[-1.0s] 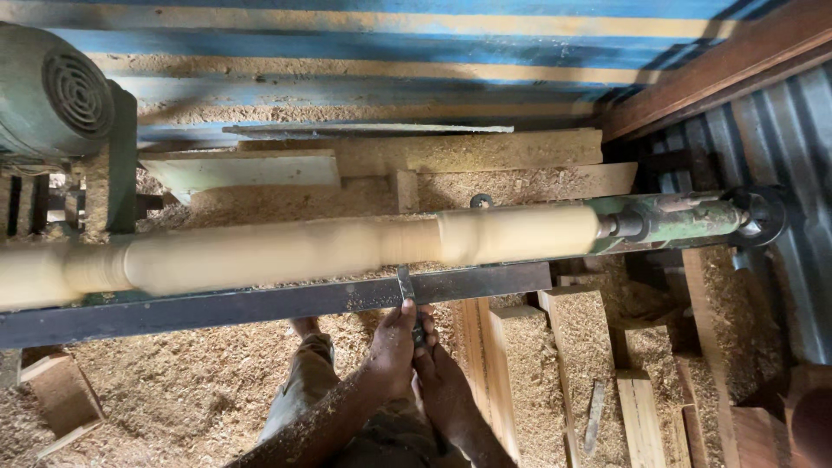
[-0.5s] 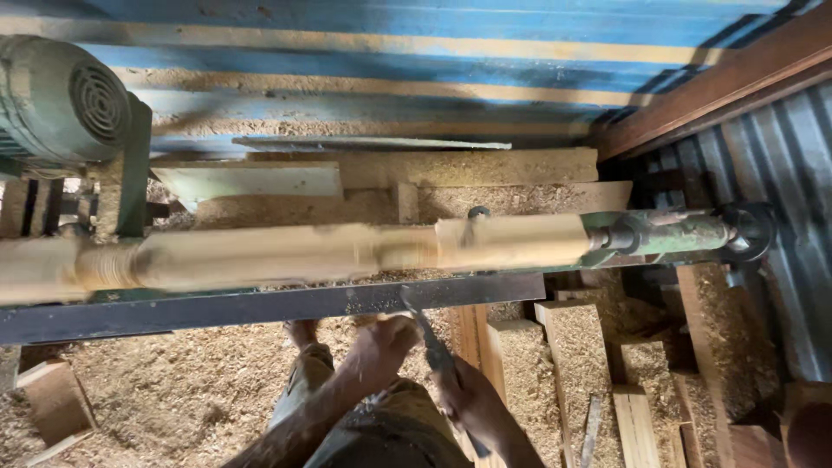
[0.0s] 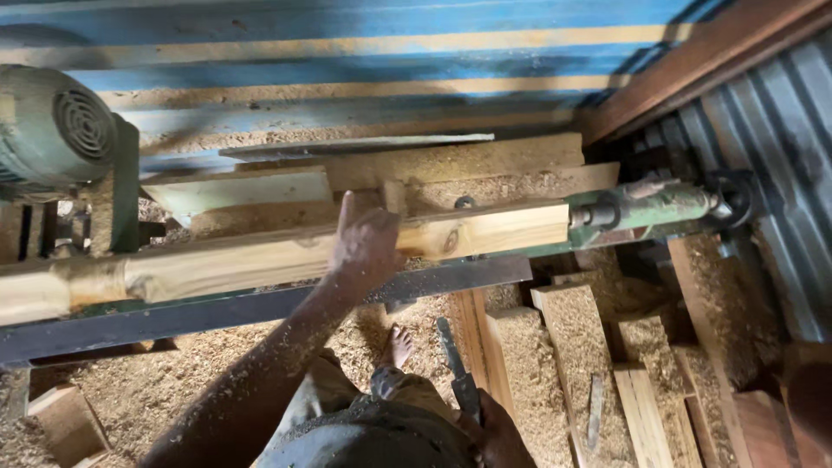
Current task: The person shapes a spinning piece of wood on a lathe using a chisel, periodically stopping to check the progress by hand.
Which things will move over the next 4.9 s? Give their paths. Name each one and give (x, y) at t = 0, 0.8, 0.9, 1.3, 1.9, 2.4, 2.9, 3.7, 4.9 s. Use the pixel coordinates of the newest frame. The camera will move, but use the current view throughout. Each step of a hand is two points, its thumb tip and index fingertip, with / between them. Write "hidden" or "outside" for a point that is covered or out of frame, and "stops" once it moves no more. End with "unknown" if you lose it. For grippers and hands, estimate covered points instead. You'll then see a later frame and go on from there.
metal turning chisel: (462, 376) (478, 401) (476, 405) (472, 397) (388, 344) (51, 421) outside (43, 409) (239, 289)
long pale wooden workpiece: (266, 259) (269, 262) (275, 264) (271, 264) (249, 261) (235, 261) (253, 245) (241, 257) (341, 285)
left hand: (412, 257)/(397, 221) (256, 235)/(244, 242) (255, 239)/(240, 254) (257, 286)/(236, 271) (295, 331)/(305, 314) (68, 401)/(84, 403) outside/(2, 456) (61, 397)/(74, 394) (276, 271)/(266, 248)
right hand: (454, 409)/(459, 405) (471, 436)/(477, 437) (470, 437)/(475, 438) (470, 431)/(472, 427) (381, 384)/(383, 353) (188, 264)/(207, 266) (197, 236)/(224, 226) (242, 336)/(244, 297) (732, 257)/(724, 265)

